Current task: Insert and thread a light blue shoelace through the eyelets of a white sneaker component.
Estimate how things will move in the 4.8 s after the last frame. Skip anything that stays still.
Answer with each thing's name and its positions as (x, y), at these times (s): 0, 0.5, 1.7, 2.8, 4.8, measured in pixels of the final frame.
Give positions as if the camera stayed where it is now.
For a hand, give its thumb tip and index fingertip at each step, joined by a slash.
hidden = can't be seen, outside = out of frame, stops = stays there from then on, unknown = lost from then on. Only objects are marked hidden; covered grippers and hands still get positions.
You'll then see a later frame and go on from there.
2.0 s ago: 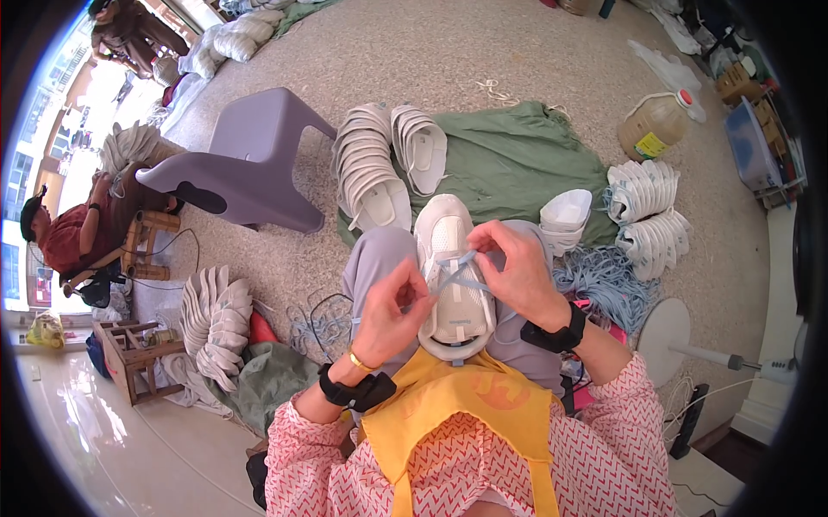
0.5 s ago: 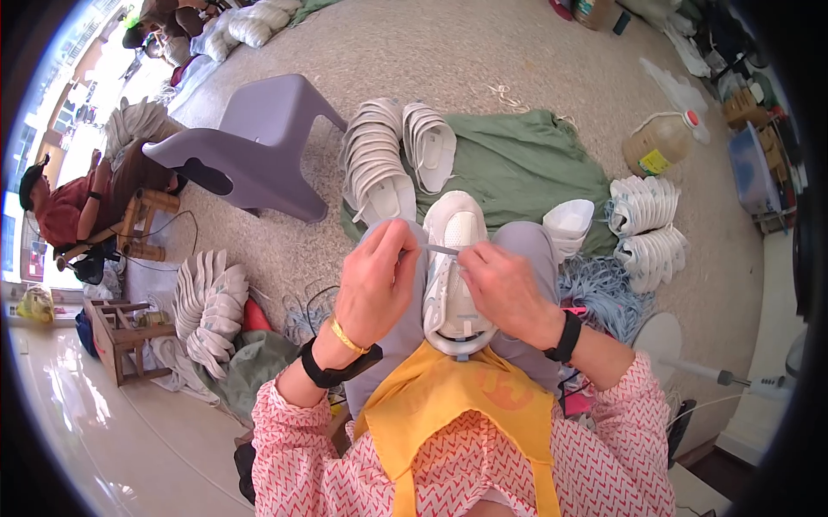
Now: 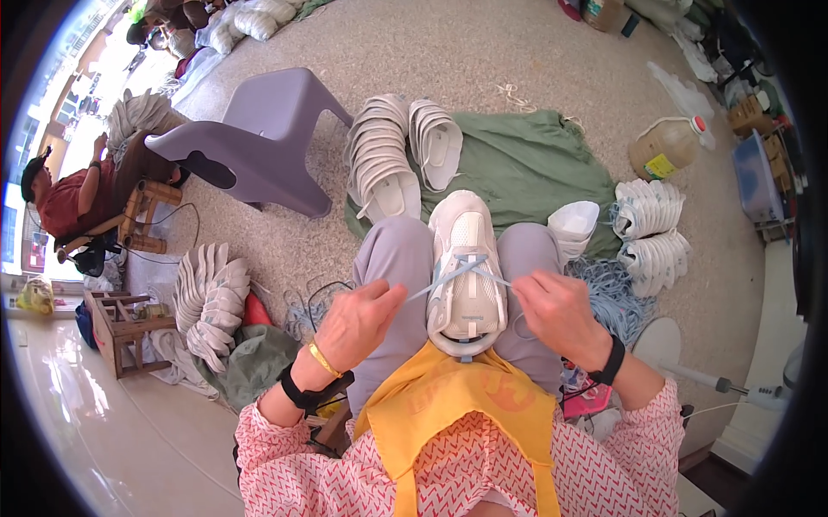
left hand: (392, 306)/(391, 300) (394, 319)/(387, 310) (314, 298)/(310, 295) (165, 274)/(161, 274) (136, 272)/(134, 269)
right hand: (527, 297)/(526, 294) (567, 299)/(570, 289) (587, 284)/(586, 279) (685, 281)/(684, 276) (707, 296)/(709, 302)

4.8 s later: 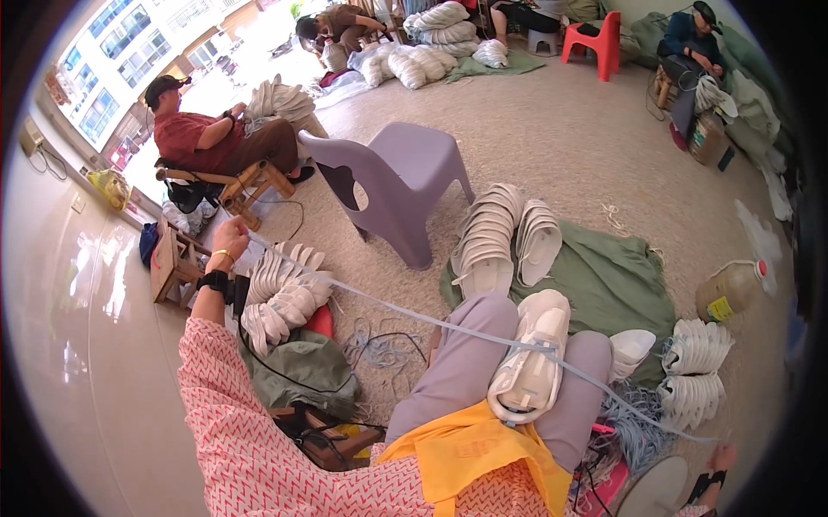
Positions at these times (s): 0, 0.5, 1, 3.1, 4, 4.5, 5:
left hand: (238, 235)/(237, 233) (391, 335)/(387, 333) (465, 366)/(458, 362) (512, 343)/(503, 338) (521, 340)/(507, 335) (521, 342)/(512, 338) (521, 342)/(515, 337)
right hand: (726, 436)/(725, 442) (642, 408)/(637, 408) (566, 398)/(558, 396) (563, 355)/(562, 345) (559, 351)/(566, 350) (552, 362)/(559, 354) (557, 362)/(560, 353)

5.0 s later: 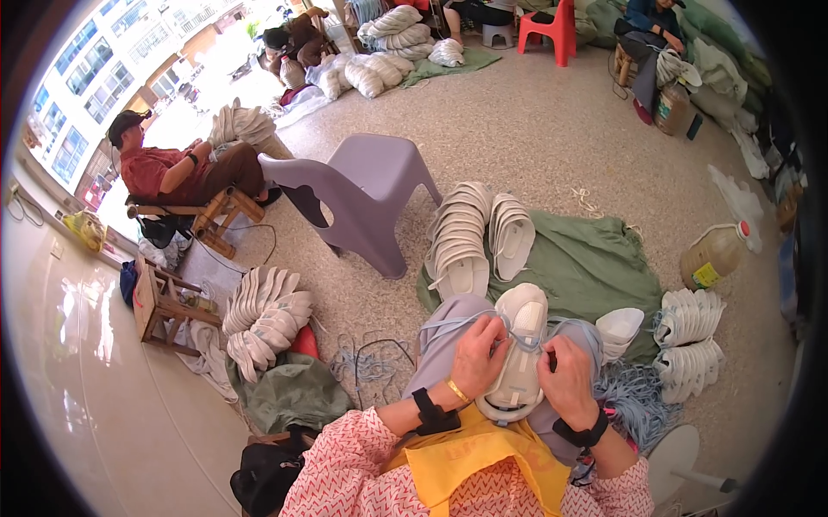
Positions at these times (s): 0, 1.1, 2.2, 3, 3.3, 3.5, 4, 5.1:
left hand: (507, 340)/(500, 337) (507, 362)/(510, 345) (497, 352)/(504, 339) (507, 349)/(513, 334) (521, 377)/(529, 368) (522, 365)/(523, 361) (360, 331)/(356, 345) (499, 350)/(486, 345)
right hand: (547, 356)/(548, 347) (530, 371)/(532, 365) (540, 357)/(545, 356) (558, 404)/(566, 400) (554, 372)/(558, 371) (557, 375)/(560, 376) (717, 408)/(714, 413) (558, 372)/(563, 370)

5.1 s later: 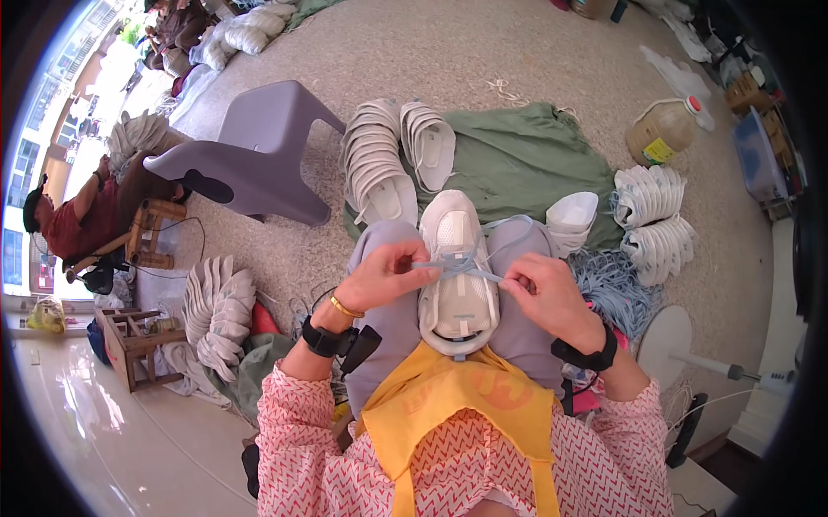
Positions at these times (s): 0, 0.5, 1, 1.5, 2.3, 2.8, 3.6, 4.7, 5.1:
left hand: (431, 276)/(415, 275) (444, 281)/(437, 265) (446, 282)/(434, 278) (348, 324)/(338, 320) (399, 306)/(398, 293) (434, 295)/(432, 280) (331, 299)/(325, 296) (184, 289)/(181, 289) (157, 296)/(153, 298)
right hand: (507, 285)/(514, 280) (579, 322)/(581, 321) (471, 265)/(473, 257) (486, 261)/(489, 257) (506, 293)/(502, 277) (534, 274)/(530, 265) (603, 266)/(600, 258) (668, 255)/(665, 246) (693, 255)/(691, 248)

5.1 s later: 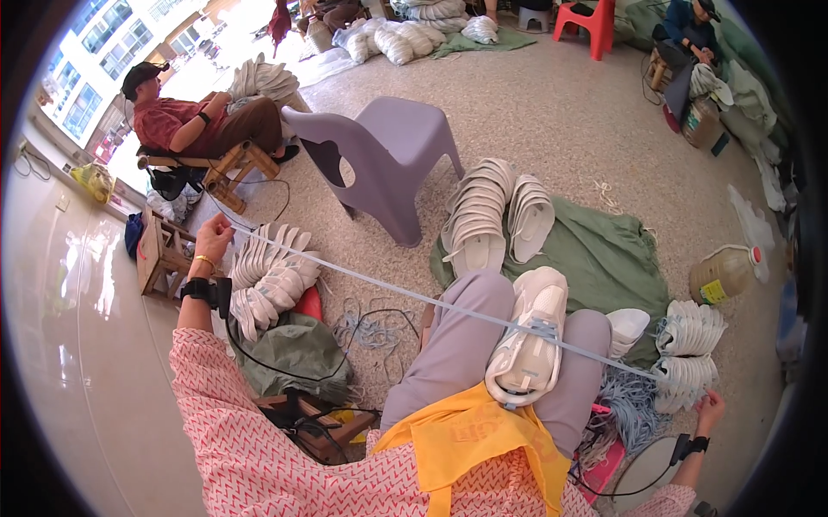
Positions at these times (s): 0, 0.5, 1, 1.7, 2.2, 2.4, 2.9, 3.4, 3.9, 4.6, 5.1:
left hand: (233, 228)/(228, 227) (222, 233)/(221, 230) (255, 221)/(254, 220) (494, 340)/(492, 335) (503, 329)/(501, 326) (510, 324)/(506, 321) (508, 329)/(512, 325) (516, 331)/(512, 322) (516, 340)/(515, 328) (510, 339)/(516, 329) (521, 347)/(528, 343)
right hand: (708, 395)/(709, 388) (713, 411)/(712, 410) (701, 368)/(694, 370) (568, 336)/(565, 332) (559, 342)/(564, 336) (560, 341)/(567, 338) (554, 352)/(562, 340) (560, 358)/(564, 347) (548, 358)/(551, 349) (528, 338)/(531, 335) (568, 365)/(567, 368)

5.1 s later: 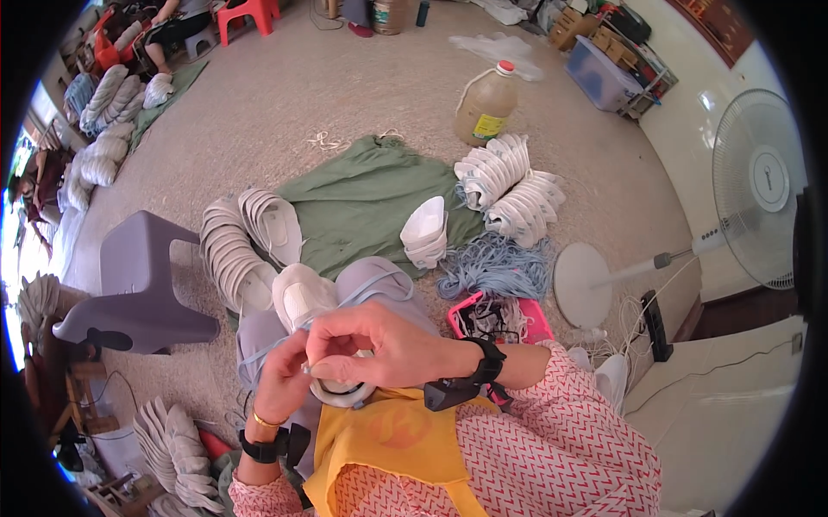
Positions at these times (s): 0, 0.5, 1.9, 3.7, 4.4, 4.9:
light blue shoelace: (287, 339) (325, 330) (314, 337) (325, 335) (339, 332) (332, 335)
left hand: (316, 359)/(317, 351) (200, 401)/(205, 414) (301, 384)/(293, 381) (261, 406)/(254, 405) (156, 459)/(152, 460) (127, 427)/(126, 429)
right hand: (323, 369)/(327, 370) (544, 237)/(548, 244) (326, 329)/(322, 324) (478, 262)/(468, 255) (574, 215)/(566, 212) (530, 203)/(531, 210)

